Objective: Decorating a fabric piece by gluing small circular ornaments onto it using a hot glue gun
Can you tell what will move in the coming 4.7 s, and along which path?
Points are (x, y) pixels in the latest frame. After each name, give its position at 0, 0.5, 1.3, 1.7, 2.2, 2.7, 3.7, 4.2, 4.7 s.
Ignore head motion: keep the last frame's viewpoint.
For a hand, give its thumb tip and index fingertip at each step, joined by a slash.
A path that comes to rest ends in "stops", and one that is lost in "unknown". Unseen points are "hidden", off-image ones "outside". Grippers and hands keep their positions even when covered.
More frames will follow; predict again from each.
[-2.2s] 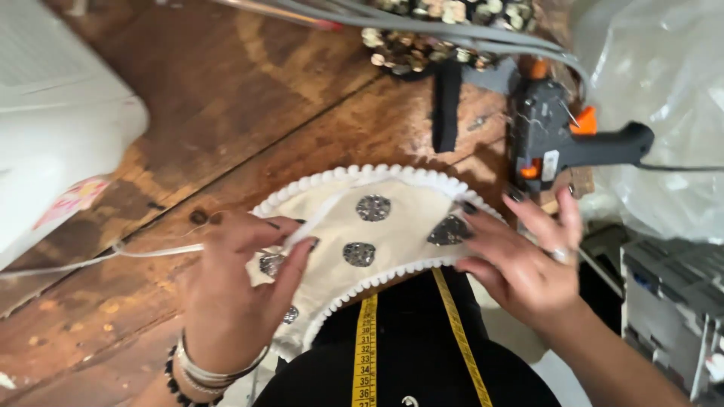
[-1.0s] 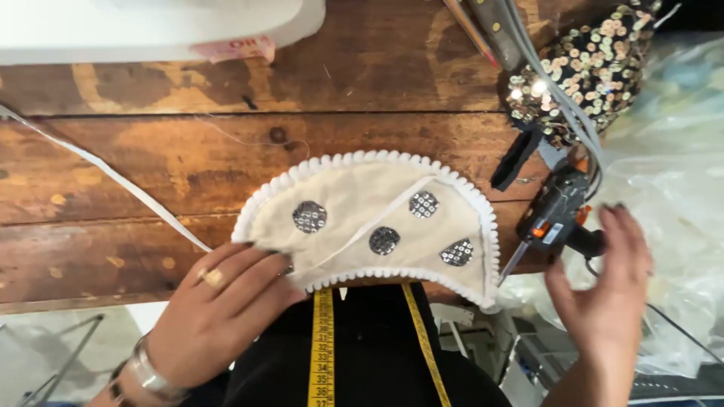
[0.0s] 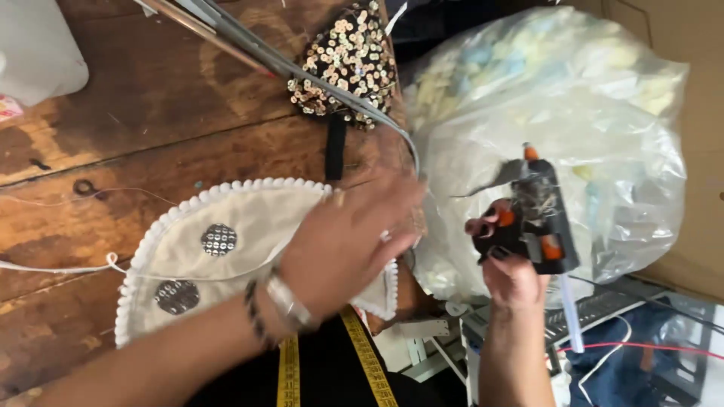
black and orange hot glue gun: (536, 217) (596, 263) (415, 221) (435, 296) (403, 281) (376, 267) (367, 258) (382, 257) (382, 258)
cream crescent fabric piece with pom-pom trim: (258, 243) (258, 243) (247, 217) (284, 207) (282, 187) (294, 191) (283, 189) (287, 184) (289, 182)
left hand: (417, 233)/(423, 187) (351, 69)/(389, 60) (262, 271)/(284, 244) (300, 262)/(319, 235) (313, 230)/(332, 202) (312, 237)/(328, 209) stops
right hand: (494, 251)/(528, 180) (540, 284)/(569, 247) (375, 229)/(407, 210) (438, 282)/(435, 268) (377, 287)/(383, 278) (358, 274)/(376, 252) (350, 266)/(367, 243) (363, 263)/(379, 244) (366, 264)/(382, 247)

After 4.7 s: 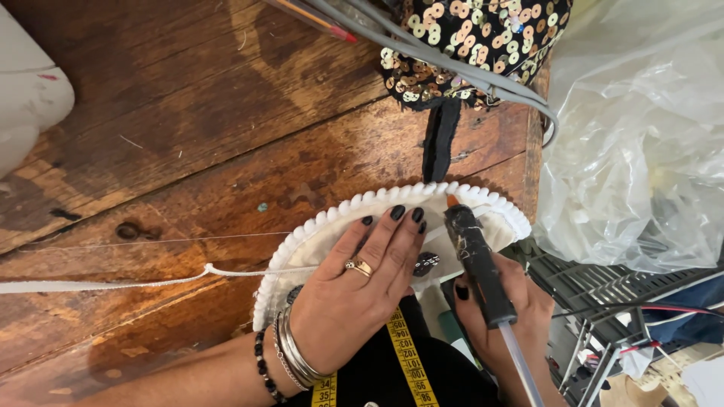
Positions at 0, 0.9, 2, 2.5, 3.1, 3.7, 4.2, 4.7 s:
black and orange hot glue gun: (478, 266) (509, 270) (457, 265) (434, 269) (412, 271) (391, 281) (375, 292) (415, 272)
cream crescent fabric piece with pom-pom trim: (390, 240) (393, 239) (371, 244) (356, 248) (337, 253) stops
left hand: (408, 277)/(424, 236) (410, 279)/(424, 235) (369, 299)/(380, 264) (351, 300)/(365, 265) (336, 309)/(353, 270) (331, 310)/(351, 273) (331, 308)/(347, 279) (328, 309)/(351, 270)
right hand: (463, 281)/(484, 259) (494, 279)/(509, 271) (443, 287)/(459, 260) (427, 286)/(440, 263) (407, 290)/(420, 264) (391, 301)/(403, 270) (381, 307)/(391, 277) (409, 290)/(425, 270)

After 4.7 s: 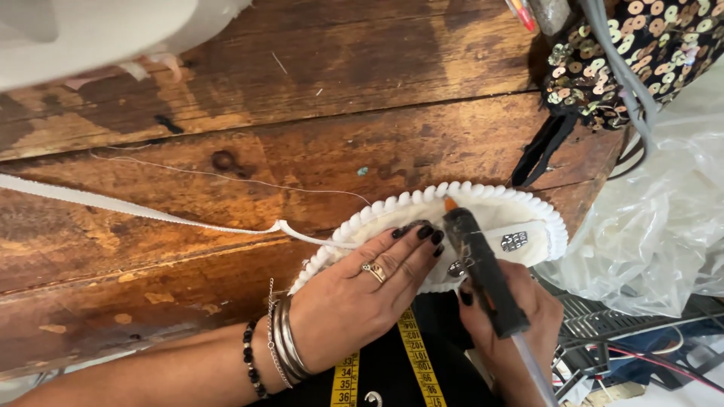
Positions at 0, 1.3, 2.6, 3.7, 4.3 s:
black and orange hot glue gun: (484, 271) (583, 196) (588, 200) stops
cream crescent fabric piece with pom-pom trim: (430, 240) (443, 265) (452, 265) (435, 260) (451, 265)
long white ribbon: (281, 225) (257, 209) (276, 214) (269, 214) (266, 215)
left hand: (406, 291)/(436, 257) (470, 262)/(483, 257) (505, 244)/(481, 245) (505, 243)/(475, 239) (493, 244)/(467, 244)
right hand: (466, 288)/(484, 272) (612, 237)/(636, 205) (523, 257)/(515, 250) (489, 296)/(490, 256) (510, 293)/(568, 305)

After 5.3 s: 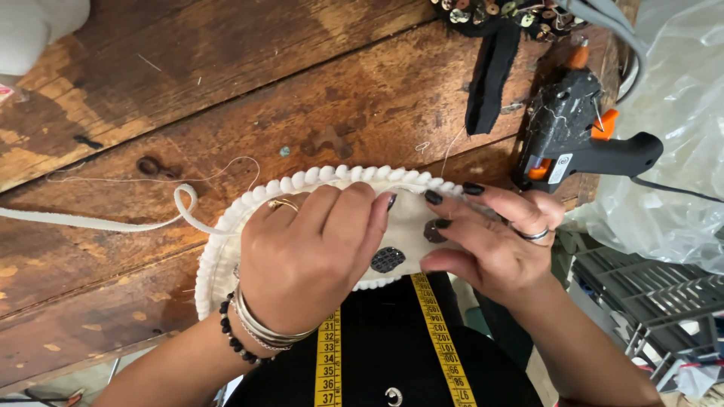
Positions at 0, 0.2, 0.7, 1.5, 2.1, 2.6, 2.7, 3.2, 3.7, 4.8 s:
cream crescent fabric piece with pom-pom trim: (353, 230) (350, 230) (346, 229) (330, 232) (322, 236) (312, 239) (310, 240) (305, 239) (305, 245) (310, 242)
long white ribbon: (184, 207) (183, 205) (179, 204) (171, 209) (170, 213) (163, 216) (163, 216) (172, 223) stops
left hand: (391, 196)/(358, 198) (391, 191)/(357, 202) (386, 190)/(352, 202) (355, 205)/(334, 221) (349, 190)/(317, 213) (326, 212)/(301, 215) (324, 211)/(302, 217) (323, 214)/(305, 226) (323, 195)/(291, 222) (303, 209)/(281, 207)
right hand: (427, 267)/(448, 229) (451, 282)/(477, 253) (412, 263)/(433, 223) (404, 276)/(428, 231) (404, 286)/(424, 239) (402, 292)/(411, 235) (405, 297)/(417, 244) (381, 279)/(400, 223) (389, 279)/(412, 250) (373, 235)/(379, 203)

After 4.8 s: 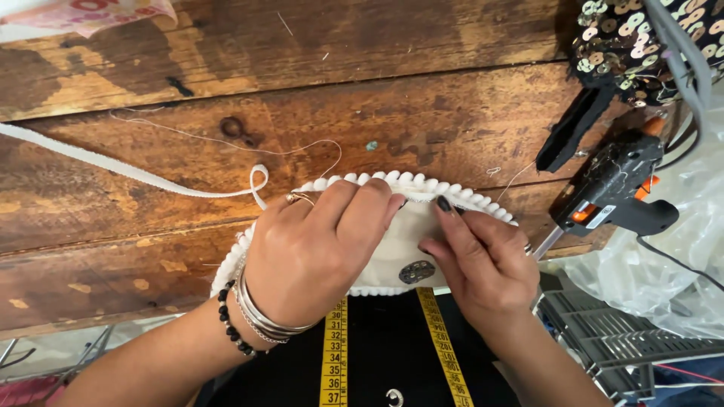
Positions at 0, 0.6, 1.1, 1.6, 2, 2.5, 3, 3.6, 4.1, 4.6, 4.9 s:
cream crescent fabric piece with pom-pom trim: (379, 235) (374, 230) (373, 229) (371, 226) (369, 226) (366, 229) (367, 229) (371, 236) (413, 249) (425, 251) (431, 273)
long white ribbon: (257, 184) (256, 181) (258, 179) (254, 176) (256, 183) (255, 183) (231, 204) (247, 218) (260, 203) (178, 212) outside
left hand: (402, 202)/(375, 196) (401, 193)/(371, 200) (401, 195)/(370, 203) (395, 187)/(365, 200) (380, 199)/(358, 200) (382, 193)/(354, 201) (362, 206)/(349, 214) (382, 242)/(368, 226) (402, 241)/(399, 219) (350, 287)/(346, 259) (231, 395)/(222, 394)
right hand: (426, 240)/(447, 210) (429, 257)/(455, 264) (402, 251)/(427, 215) (405, 268)/(433, 250) (395, 254)/(414, 220) (406, 266)/(427, 254) (387, 245)/(410, 217) (416, 256)/(397, 250) (488, 305)/(471, 290) (415, 339)/(452, 286) (437, 360)/(474, 316)

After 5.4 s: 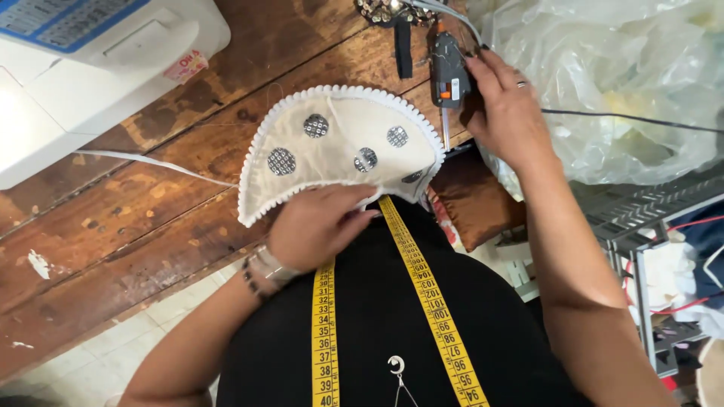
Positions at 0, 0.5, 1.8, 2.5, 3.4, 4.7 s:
black and orange hot glue gun: (450, 72) (537, 57) (408, 106) (405, 110) (402, 110) (381, 122)
cream crescent fabric piece with pom-pom trim: (342, 140) (331, 140) (329, 109) (339, 101) (334, 100) (326, 101)
long white ribbon: (226, 183) (236, 167) (243, 145) stops
left hand: (373, 215)/(376, 190) (325, 222)/(338, 208) (301, 154)/(295, 133) (285, 163)/(279, 141) (281, 159)/(276, 138) (277, 160)/(273, 141)
right hand: (475, 118)/(472, 58) (523, 98)/(528, 60) (378, 130)/(382, 124) (384, 125)/(398, 98) (380, 122)/(393, 98) (360, 131)/(372, 110)

